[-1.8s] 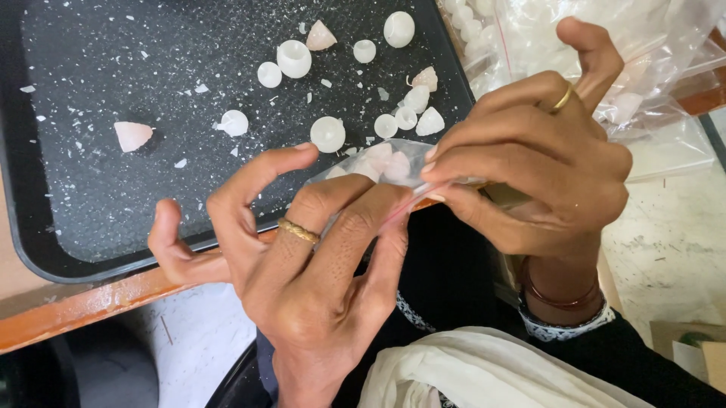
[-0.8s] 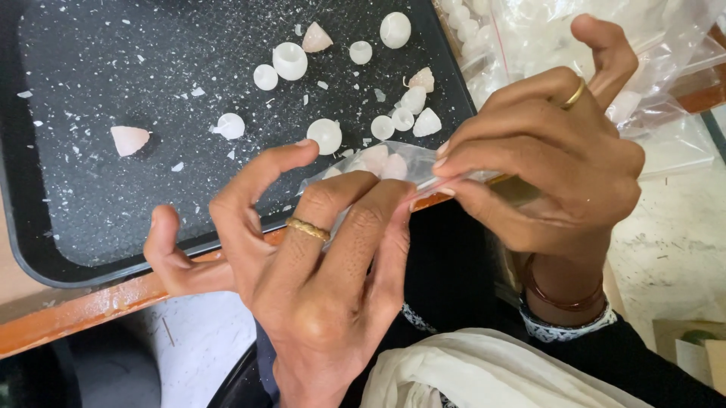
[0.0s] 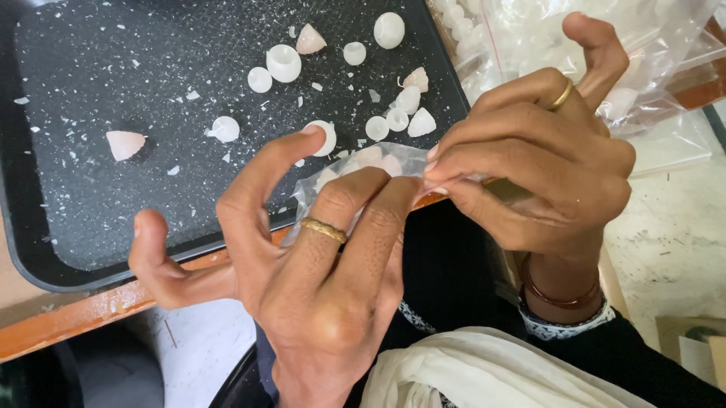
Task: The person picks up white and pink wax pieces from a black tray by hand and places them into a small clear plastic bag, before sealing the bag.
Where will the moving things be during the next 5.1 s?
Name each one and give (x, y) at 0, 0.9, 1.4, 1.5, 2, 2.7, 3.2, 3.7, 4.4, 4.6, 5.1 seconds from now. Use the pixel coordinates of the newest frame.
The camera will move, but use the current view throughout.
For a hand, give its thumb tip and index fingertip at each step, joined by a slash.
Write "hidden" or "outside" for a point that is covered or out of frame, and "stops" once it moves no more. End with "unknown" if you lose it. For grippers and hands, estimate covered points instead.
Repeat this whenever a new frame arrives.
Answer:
clear zip bag with pink wax pieces: (380, 162) (392, 167) (381, 164) (361, 171) (355, 176) (338, 172) (312, 169) (293, 86) (266, 62) (267, 39) (256, 50)
left hand: (407, 190)/(415, 175) (400, 191)/(389, 183) (320, 188)/(301, 196) (324, 189)/(310, 202) (305, 186)/(309, 191) (278, 165)/(249, 168) (194, 158)/(175, 173) (131, 73)/(158, 56) (258, 113)/(259, 66) (251, 110)/(264, 73) (270, 120)/(261, 64)
right hand: (422, 176)/(437, 165) (457, 142)/(477, 150) (411, 160)/(436, 108) (376, 183)/(377, 140) (335, 183)/(337, 162) (409, 116)/(426, 106) (600, 44)/(596, 33) (359, 83)/(351, 89) (356, 44)/(311, 19) (360, 43)/outside (367, 36)/outside

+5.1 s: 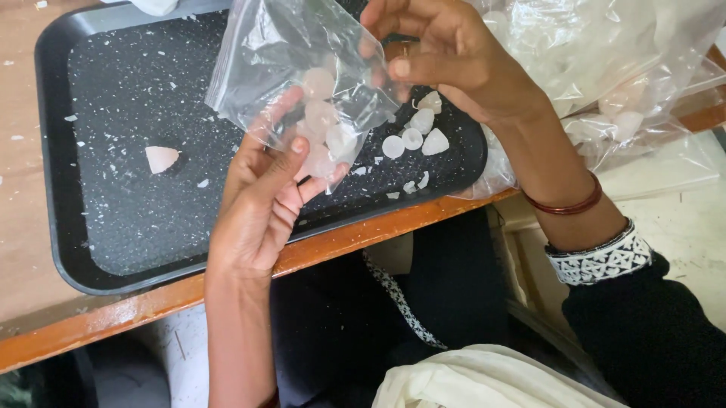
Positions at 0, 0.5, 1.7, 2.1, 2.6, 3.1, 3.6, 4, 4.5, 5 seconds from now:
clear zip bag with pink wax pieces: (301, 82) (308, 77) (561, 50) (542, 51) (526, 52) (514, 53) stops
clear zip bag with red line: hidden hidden hidden hidden hidden hidden (531, 45) (446, 50) (373, 106) (264, 228)
left hand: (309, 140)/(302, 93) (338, 164)/(300, 80) (352, 146)/(351, 100) (352, 149)/(354, 106) (361, 150)/(358, 108) (372, 159)/(372, 115) (375, 162)/(372, 118) (369, 160)/(368, 119) (357, 147)/(343, 104) (298, 273)/(244, 279)
right hand: (396, 72)/(374, 40) (391, 88)/(360, 37) (635, 31)/outside unknown

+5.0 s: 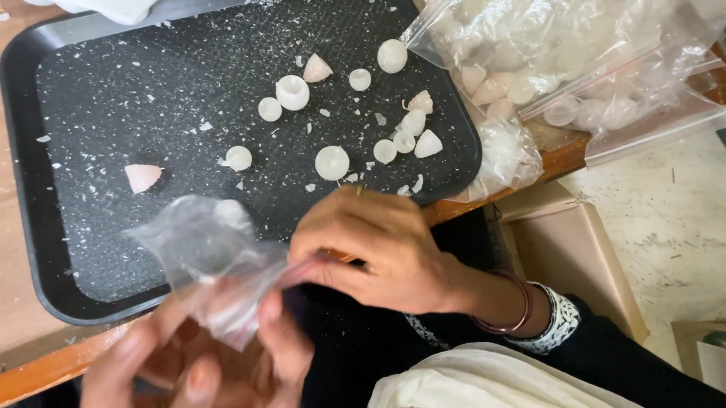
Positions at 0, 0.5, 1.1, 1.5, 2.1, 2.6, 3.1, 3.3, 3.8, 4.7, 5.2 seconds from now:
clear zip bag with red line: (216, 266) (220, 249) (234, 85) (242, 72) (154, 92) (248, 30) (198, 37) (142, 45) (195, 59) (44, 64) (101, 69)
small white wax piece: (270, 109) (270, 109) (270, 109) (270, 109) (270, 109) (270, 109) (270, 109) (270, 109) (270, 109) (270, 109) (262, 85)
left hand: (259, 306)/(189, 327) (269, 287)/(199, 290) (160, 120)/(162, 83) (218, 70)/(225, 63) (254, 67)/(216, 62) (274, 89)/(289, 106) (157, 58)/(145, 3) (90, 114)/(13, 28) (109, 99)/(80, 10) (11, 110)/outside (50, 129)/outside
right hand: (292, 272)/(301, 248) (280, 300)/(258, 280) (286, 67)/(277, 34) (284, 66)/(291, 67) (275, 103)/(258, 95) (258, 112)/(216, 44) (277, 62)/(254, 59) (314, 29)/(294, 27) (290, 101)/(259, 71) (273, 75)/(248, 66) (267, 108)/(251, 92)

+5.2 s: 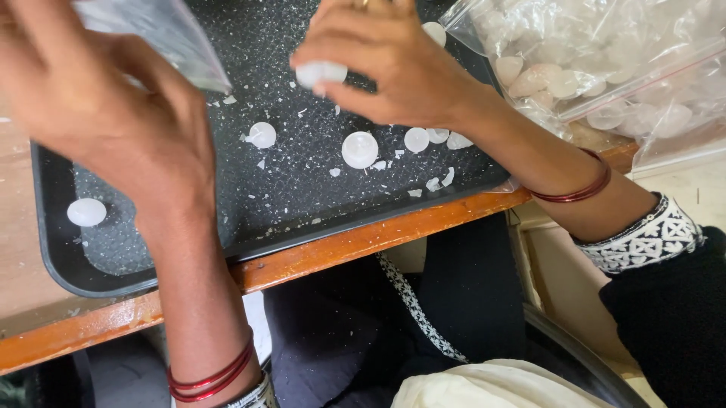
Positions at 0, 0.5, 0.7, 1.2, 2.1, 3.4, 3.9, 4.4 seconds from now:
clear zip bag with red line: (165, 40) (284, 71) (280, 77) (218, 56) (267, 63) (220, 51) (206, 51) (205, 53)
small white wax piece: (311, 75) (300, 87) (290, 72) (257, 96) hidden hidden hidden hidden
white wax piece with rough edge: (262, 135) (262, 135) (262, 135) (262, 135) (262, 135) (262, 135) (265, 190) (285, 167)
left hand: (106, 98)/outside (299, 87)/(315, 24) (269, 90)/(300, 19) (183, 49)/outside (237, 101)/(236, 4) (171, 60)/outside (154, 80)/outside (160, 76)/outside
right hand: (318, 97)/(305, 79) (324, 111)/(321, 87) (325, 105)/(307, 71) (386, 29)/(362, 30) (425, 148)/(400, 139) (351, 77)/(344, 77) (303, 208)/(267, 206) (300, 187)/(284, 168)

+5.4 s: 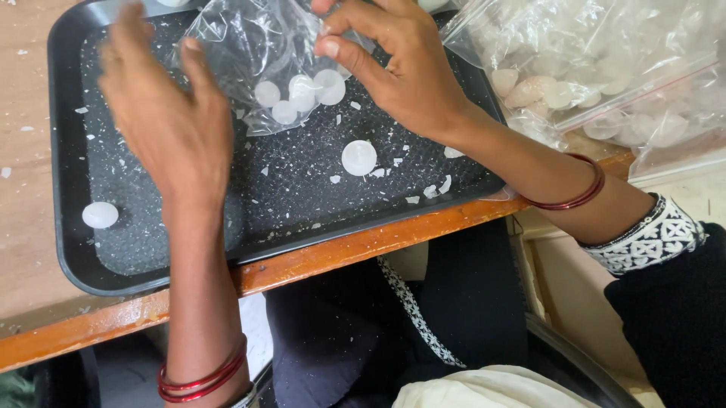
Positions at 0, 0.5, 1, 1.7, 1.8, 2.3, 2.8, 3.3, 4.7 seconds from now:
clear zip bag with red line: (267, 59) (250, 50) (246, 59) (228, 149) (229, 148) (262, 133) (262, 90) (215, 138) (329, 86)
white egg-shaped wax piece: (100, 214) (100, 214) (153, 219) (272, 230) (309, 213) hidden hidden hidden hidden
large round white wax piece: (360, 158) (360, 158) (360, 158) (360, 158) (360, 158) (360, 158) (360, 158) (347, 117) (352, 102)
left hand: (184, 52)/(141, 18) (148, 37)/(146, 34) (88, 185)/(66, 149) (269, 253)/(280, 235) (315, 247)/(331, 212) (299, 150)/(250, 101) (201, 84)/(174, 57) (123, 94)/(109, 51) (287, 109)/(287, 110)
right hand: (323, 52)/(329, 47) (359, 6)/(340, 10) (320, 54)/(309, 47) (298, 172)/(241, 127) (290, 186)/(241, 129) (295, 167)/(268, 100) (361, 96)/outside (326, 146)/(332, 127) (381, 19)/(371, 10)

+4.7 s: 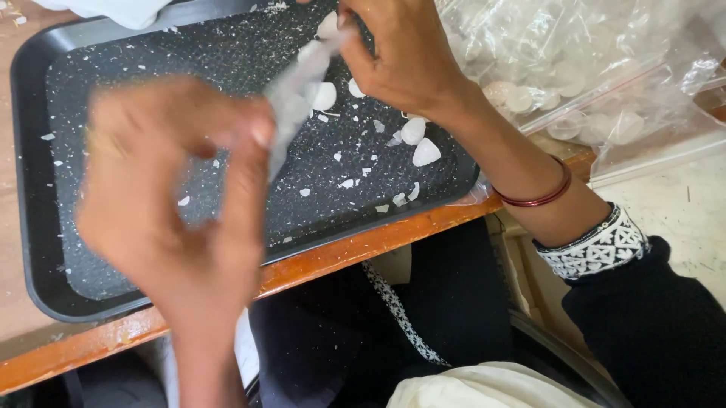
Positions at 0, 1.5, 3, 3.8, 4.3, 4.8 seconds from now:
clear zip bag with red line: (293, 100) (318, 224) (318, 232) (313, 232) (314, 225) (311, 238)
left hand: (250, 125)/(250, 126) (369, 297)/(361, 282) (375, 285)/(367, 280) (367, 271)/(357, 257) (365, 248)/(354, 237) (353, 296)/(353, 267)
right hand: (349, 24)/(338, 15) (369, 264)/(373, 270) (372, 268)/(377, 273) (372, 249)/(381, 253) (368, 231)/(377, 235) (374, 233)/(382, 227)

